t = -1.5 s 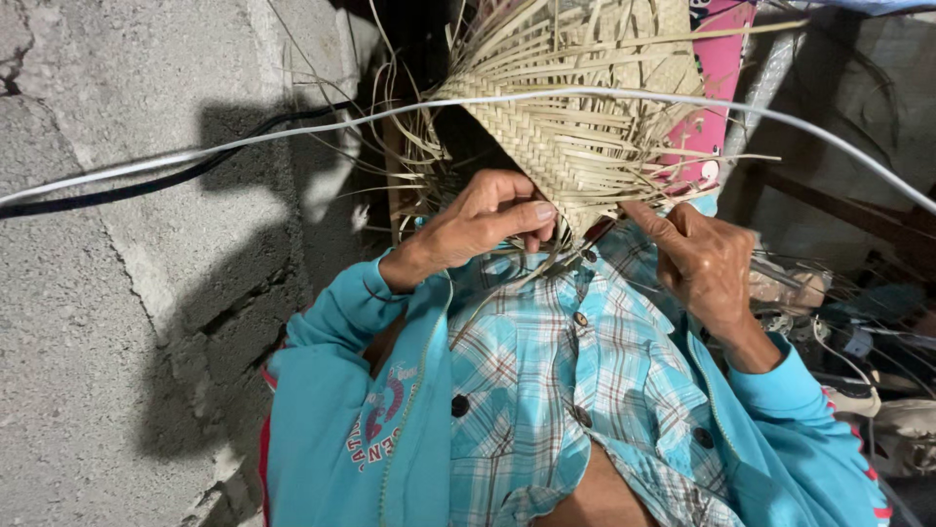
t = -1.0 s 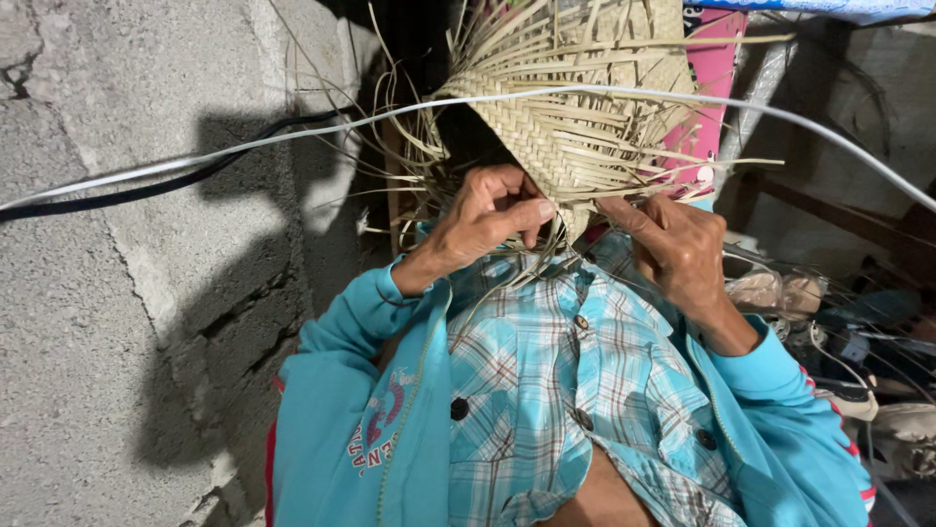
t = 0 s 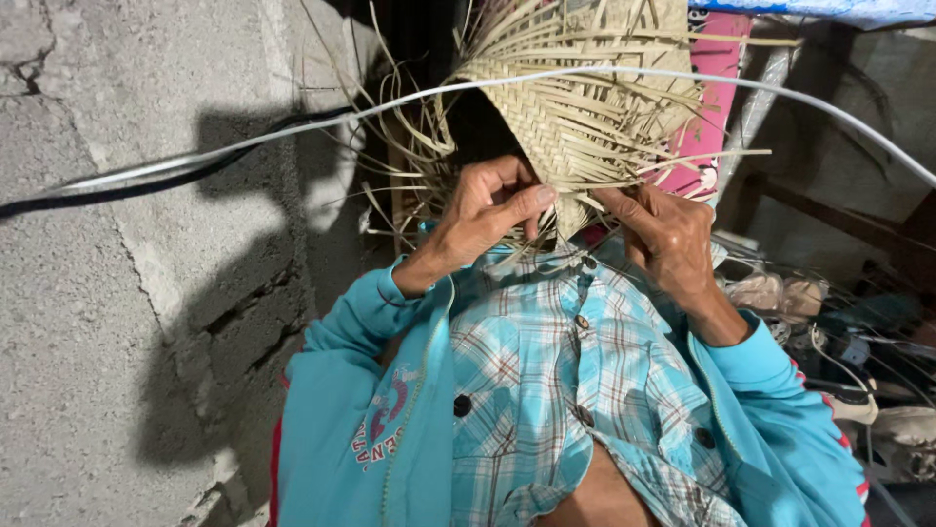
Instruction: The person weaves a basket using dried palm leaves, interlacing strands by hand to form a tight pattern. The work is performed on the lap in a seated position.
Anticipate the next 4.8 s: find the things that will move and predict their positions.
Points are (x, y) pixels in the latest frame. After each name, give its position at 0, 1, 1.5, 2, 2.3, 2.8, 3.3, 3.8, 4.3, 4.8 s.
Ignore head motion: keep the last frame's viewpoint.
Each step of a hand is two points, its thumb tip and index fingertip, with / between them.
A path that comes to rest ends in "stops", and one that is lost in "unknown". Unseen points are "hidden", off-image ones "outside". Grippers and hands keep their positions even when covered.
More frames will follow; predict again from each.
woven palm leaf basket: (570, 102) (562, 98) (559, 100) (550, 101) (549, 100) (566, 97) (565, 101) (568, 102) (574, 104) (575, 105)
thin metal weaving tool: hidden (673, 201) (672, 201) (661, 197) (658, 196) hidden hidden hidden (728, 274) (724, 272)
left hand: (546, 200)/(549, 201) (497, 166)/(493, 167) (496, 166)/(490, 163) (469, 154)/(472, 151) (474, 157)/(473, 154) (510, 163)/(511, 172) (524, 162)/(528, 177) (551, 182)/(559, 163) (561, 198)/(564, 193) (558, 206)/(553, 211)
right hand: (633, 222)/(599, 184) (576, 174)/(549, 146) (567, 172)/(545, 143) (537, 166)/(517, 135) (546, 169)/(519, 135) (589, 199)/(564, 172) (634, 239)/(610, 204) (672, 264)/(665, 249) (613, 249)/(585, 204) (610, 256)/(581, 206)

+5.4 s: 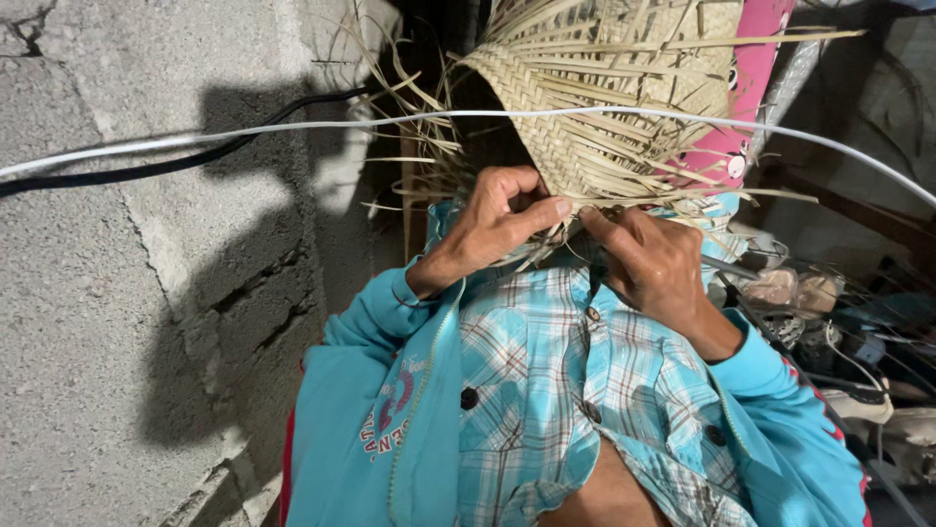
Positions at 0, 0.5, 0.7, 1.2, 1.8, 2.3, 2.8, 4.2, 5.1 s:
thin metal weaving tool: (720, 265) (705, 254) (701, 250) (701, 254) (705, 254) (701, 255) (706, 255) hidden (720, 258)
left hand: (565, 205)/(566, 210) (566, 205)/(583, 202) (567, 206)/(588, 201) (575, 214)/(581, 200) (566, 210)/(581, 196) (571, 269)/(568, 271) (569, 216)/(566, 209) (569, 213)/(571, 204) (572, 204)/(569, 200)
right hand: (612, 248)/(586, 212) (605, 236)/(593, 214) (607, 229)/(597, 216) (593, 223)/(593, 215) (599, 212)/(607, 208) (597, 210)/(609, 207) (601, 214)/(608, 209) (617, 213)/(622, 209) (619, 224)/(609, 208)

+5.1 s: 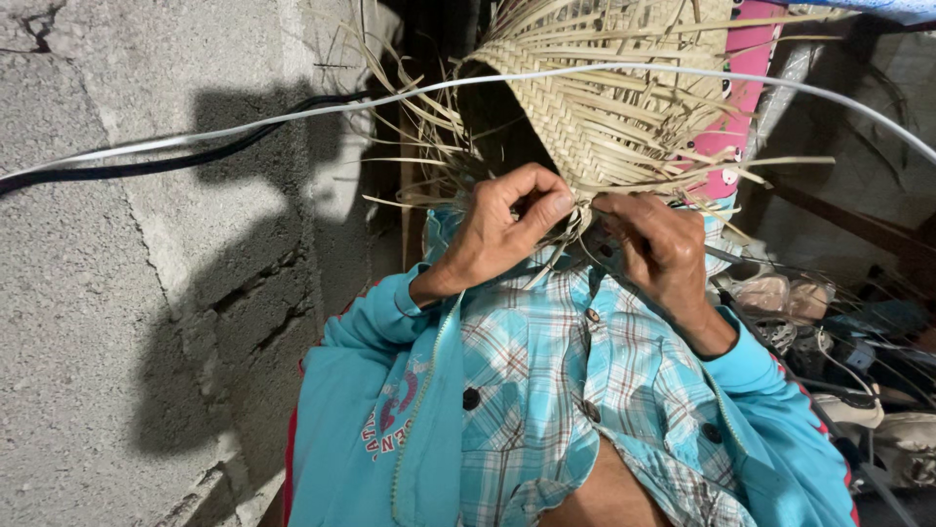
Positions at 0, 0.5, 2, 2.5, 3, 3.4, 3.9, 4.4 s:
thin metal weaving tool: (717, 253) (731, 270) hidden hidden (806, 297) (753, 282) (738, 274) (716, 253)
left hand: (569, 200)/(567, 197) (577, 198)/(580, 213) (563, 198)/(566, 213) (594, 210)/(584, 178) (583, 181)/(579, 202) (582, 182)/(589, 191) (585, 185)/(590, 186) (582, 185)/(594, 175)
right hand: (617, 221)/(607, 205) (627, 247)/(596, 207) (712, 270)/(691, 220) (821, 323)/(798, 290) (675, 267)/(649, 219) (639, 247)/(616, 192) (626, 242)/(610, 191) (604, 215)/(615, 196)

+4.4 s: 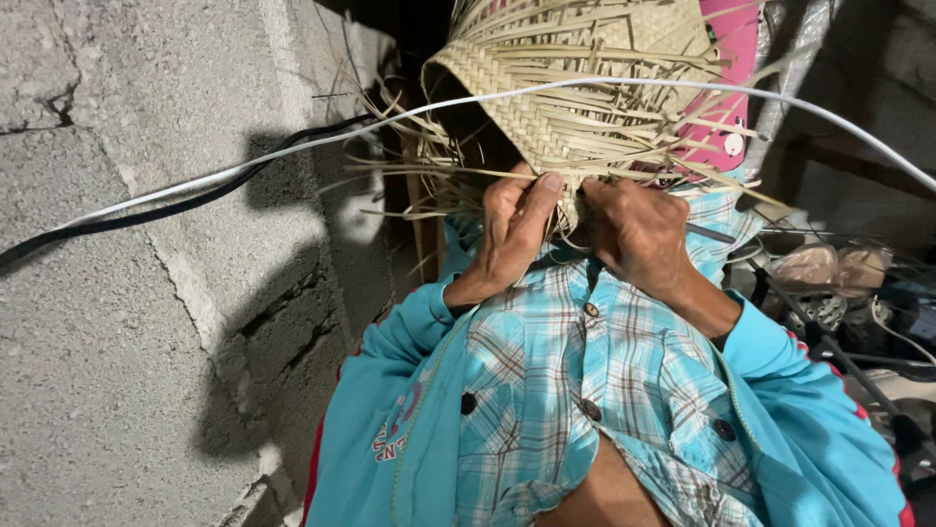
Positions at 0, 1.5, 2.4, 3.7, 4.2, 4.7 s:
thin metal weaving tool: (705, 233) hidden (710, 234) (762, 277) (777, 283) hidden
left hand: (558, 179)/(572, 167) (548, 193)/(544, 188) (557, 177)/(542, 163) (557, 207)/(548, 197) (562, 201)/(550, 188) (570, 208)/(558, 182)
right hand: (589, 206)/(592, 186) (588, 195)/(594, 190) (614, 210)/(598, 184) (677, 239)/(642, 193) (695, 247)/(670, 191) (776, 253)/(764, 223)

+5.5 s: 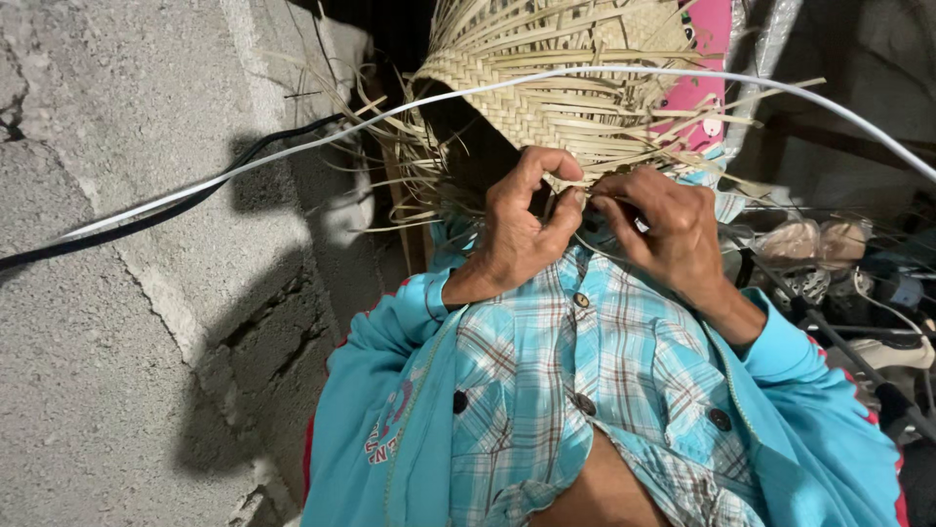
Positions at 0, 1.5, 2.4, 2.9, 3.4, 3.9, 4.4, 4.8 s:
left hand: (579, 192)/(571, 170) (578, 191)/(570, 171) (609, 182)/(603, 175) (611, 180)/(608, 178) (620, 184)/(617, 179) (612, 199)/(602, 188) (539, 163)/(532, 146) (535, 161)/(518, 133)
right hand: (600, 201)/(602, 191) (653, 219)/(644, 226) (624, 182)/(633, 179) (634, 176)/(635, 176) (656, 157)/(656, 162) (800, 90)/(759, 119) (709, 151)/(697, 136) (642, 221)/(611, 173)

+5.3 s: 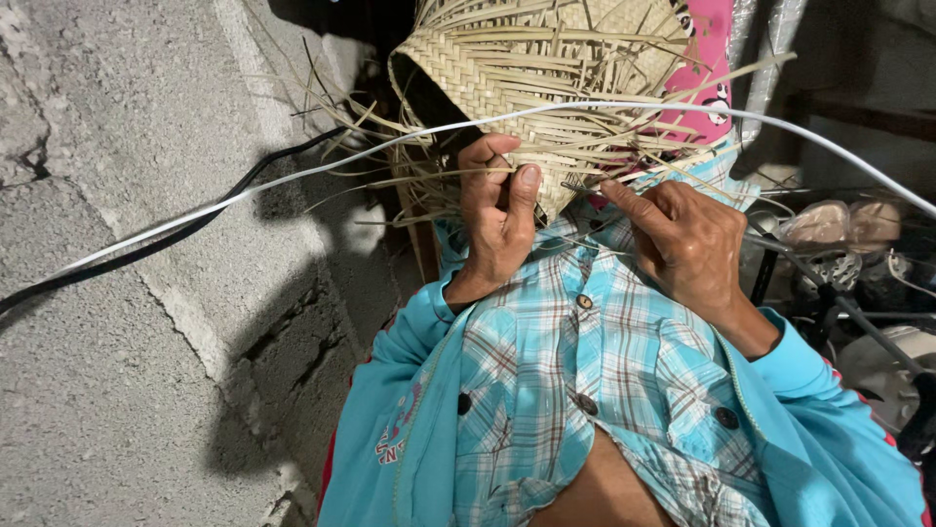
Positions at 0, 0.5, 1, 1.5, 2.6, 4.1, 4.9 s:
thin metal weaving tool: (760, 233) (736, 242) (745, 251) (729, 240) (717, 234) (701, 222) (694, 226)
left hand: (529, 173)/(515, 146) (536, 167)/(509, 138) (541, 171)/(512, 143) (540, 165)/(516, 142) (541, 163)/(512, 137) (526, 193)/(531, 169) (545, 201)/(536, 193)
right hand: (644, 223)/(607, 183) (628, 227)/(595, 178) (630, 222)/(599, 179) (623, 214)/(593, 179) (620, 204)/(597, 172) (599, 189)/(599, 183) (588, 198)/(598, 197)

